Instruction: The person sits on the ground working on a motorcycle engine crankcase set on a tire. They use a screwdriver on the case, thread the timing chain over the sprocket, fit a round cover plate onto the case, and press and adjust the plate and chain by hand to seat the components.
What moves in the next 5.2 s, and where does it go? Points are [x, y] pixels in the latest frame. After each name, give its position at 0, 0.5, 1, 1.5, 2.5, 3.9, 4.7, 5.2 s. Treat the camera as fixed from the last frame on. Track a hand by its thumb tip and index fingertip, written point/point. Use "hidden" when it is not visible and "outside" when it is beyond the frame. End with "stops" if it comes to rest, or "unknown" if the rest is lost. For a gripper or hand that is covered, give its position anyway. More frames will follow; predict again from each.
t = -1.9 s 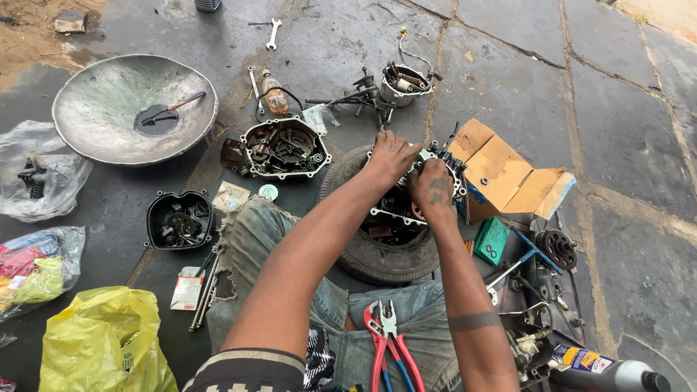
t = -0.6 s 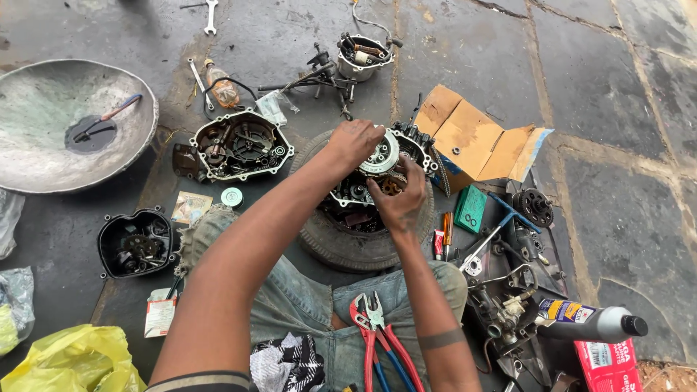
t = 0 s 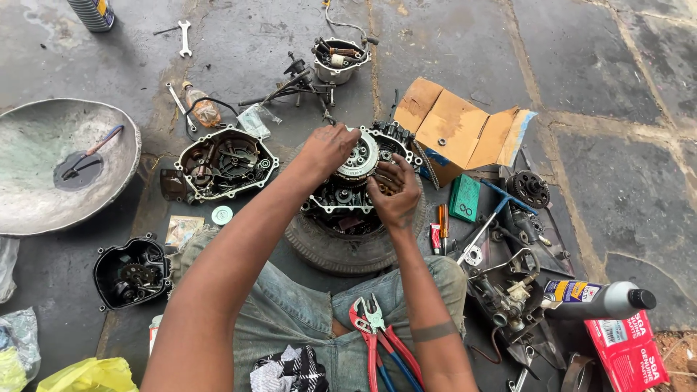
round silver clutch plate assembly: [356, 155] [355, 155] [354, 151] [357, 149] [351, 159] [352, 169] stops
right hand: [368, 178]/[396, 153] [373, 176]/[390, 149] [372, 173]/[395, 149] [376, 168]/[394, 150] [365, 148]/[360, 139] [363, 157]/[367, 149] stops

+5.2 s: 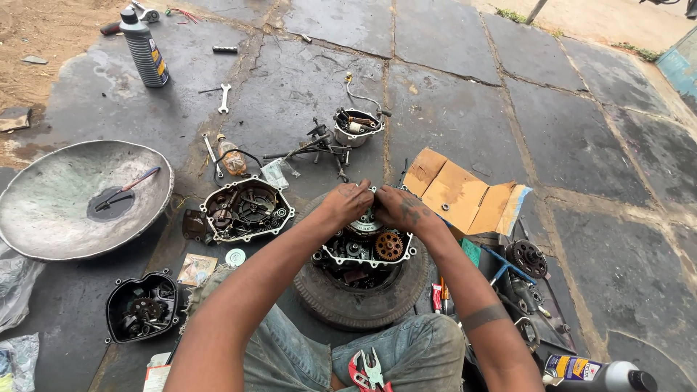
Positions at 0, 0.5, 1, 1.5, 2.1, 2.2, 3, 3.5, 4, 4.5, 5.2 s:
round silver clutch plate assembly: [366, 220] [362, 203] stops
left hand: [364, 199]/[361, 197] [362, 190]/[354, 190] [356, 186]/[355, 185] [354, 187]/[355, 185] [356, 188]/[355, 187] stops
right hand: [377, 210]/[379, 199] [396, 221]/[399, 216] [378, 223]/[388, 215] [379, 221]/[398, 205] [385, 215]/[389, 208] [383, 217]/[386, 211] [378, 217]/[382, 209] [380, 216]/[382, 210] [377, 219]/[381, 209] [372, 223]/[379, 215] [368, 227]/[384, 218]

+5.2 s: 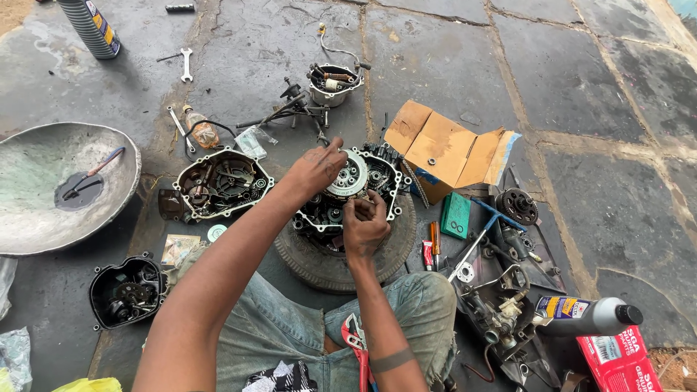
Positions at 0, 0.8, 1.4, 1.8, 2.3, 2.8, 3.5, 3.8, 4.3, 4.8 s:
round silver clutch plate assembly: [347, 173] [348, 176] [349, 176] [348, 174] [348, 184] [346, 190] [349, 188] [349, 189] [353, 180] [353, 178]
right hand: [351, 202]/[368, 191] [355, 201]/[371, 190] [351, 203]/[364, 191] [365, 178]/[369, 169] [360, 173]/[361, 166] [357, 176]/[357, 163] [359, 179]/[356, 166] [360, 181]/[356, 167] [362, 204]/[368, 197] [362, 199]/[369, 192]

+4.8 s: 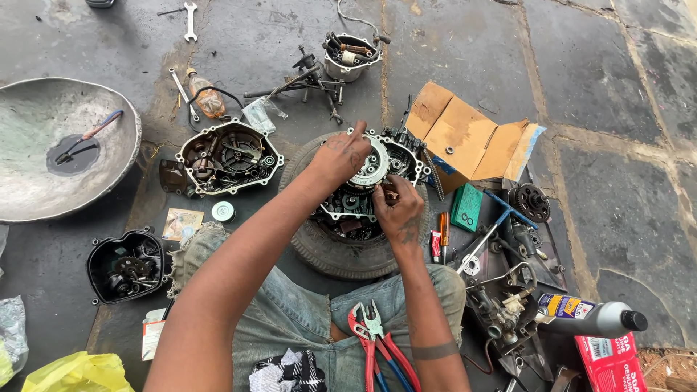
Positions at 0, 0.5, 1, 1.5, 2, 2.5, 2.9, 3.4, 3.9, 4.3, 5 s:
round silver clutch plate assembly: [368, 162] [368, 163] [367, 163] [367, 168] [364, 174] [365, 177] [364, 171] [365, 176] [364, 171] stops
left hand: [358, 150]/[354, 153] [356, 150]/[352, 154] [356, 149]/[352, 154] [359, 150]/[354, 153] [361, 149]/[353, 150] [361, 152]/[358, 150] [361, 148]/[358, 148] [361, 149]/[359, 148] [362, 145]/[365, 141] [360, 145]/[365, 144] [370, 159]/[366, 154]
right hand: [378, 185]/[385, 178] [378, 186]/[384, 177] [378, 185]/[384, 180] [381, 155]/[379, 146] [374, 162]/[375, 154] [381, 163]/[377, 154] [381, 165]/[378, 152] [382, 159]/[381, 152] [377, 163]/[378, 153] [374, 167]/[378, 159] [372, 169]/[378, 153]

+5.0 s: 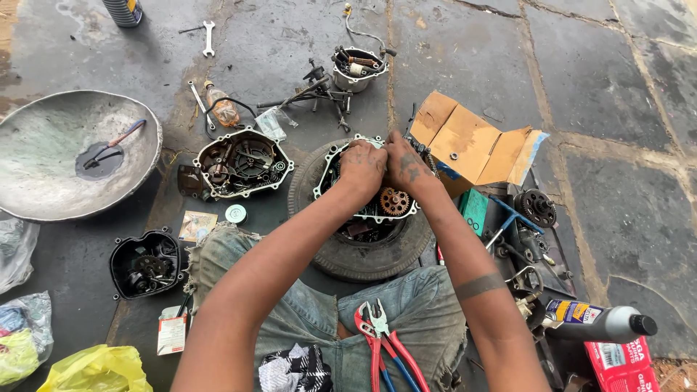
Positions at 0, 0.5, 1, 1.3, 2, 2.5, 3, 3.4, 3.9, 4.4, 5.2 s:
round silver clutch plate assembly: [368, 171] [379, 175] [378, 176] [372, 170] [367, 158] [364, 153] [368, 153] [366, 153] [367, 153] [368, 160] [365, 162]
left hand: [375, 162]/[372, 157] [371, 153]/[367, 145] [369, 163]/[365, 156] [365, 167]/[355, 156] [365, 167]/[359, 159] [363, 169]/[357, 161] [361, 167]/[358, 163] [360, 166]/[358, 159] [362, 163]/[356, 152] [361, 158]/[361, 149] [360, 162]/[358, 158]
right hand: [377, 171]/[382, 155] [382, 167]/[385, 161] [381, 161]/[376, 151] [378, 156]/[377, 151] [382, 158]/[378, 148] [382, 161]/[378, 150] [378, 156]/[378, 151] [380, 159]/[378, 154] [380, 157]/[384, 151] [382, 155]/[384, 151] [382, 161]/[382, 156]

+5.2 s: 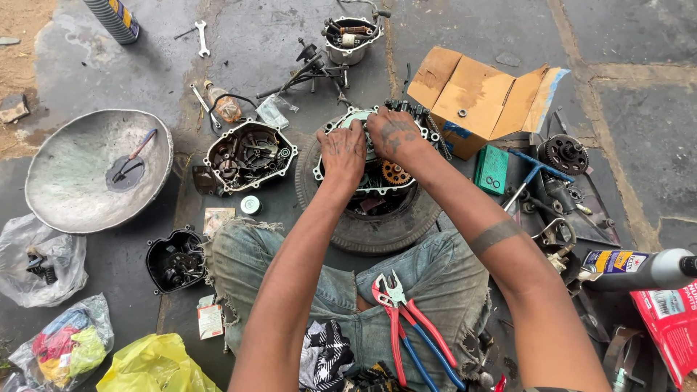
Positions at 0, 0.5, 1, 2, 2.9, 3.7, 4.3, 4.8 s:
round silver clutch plate assembly: [362, 135] [367, 136] [358, 130] [358, 130] [345, 133] [355, 135] [353, 133] [360, 126]
small metal washer: [489, 180] [489, 180] [489, 180] hidden [363, 137] [369, 141] [358, 142] [359, 135]
small metal washer: [495, 184] [495, 184] [495, 184] hidden [355, 127] [363, 117] [410, 122] [428, 115]
left hand: [356, 135]/[353, 132] [354, 132]/[353, 130] [348, 212]/[338, 195] [358, 253]/[351, 245] [341, 137]/[341, 125] [349, 143]/[350, 126] [352, 142]/[354, 130] [359, 136]/[362, 125]
right hand: [378, 132]/[378, 126] [418, 148]/[418, 135] [565, 291]/[564, 286] [486, 200]/[484, 199] [370, 139]/[356, 128] [374, 129]/[363, 116] [412, 133]/[416, 123] [431, 124]/[437, 116]

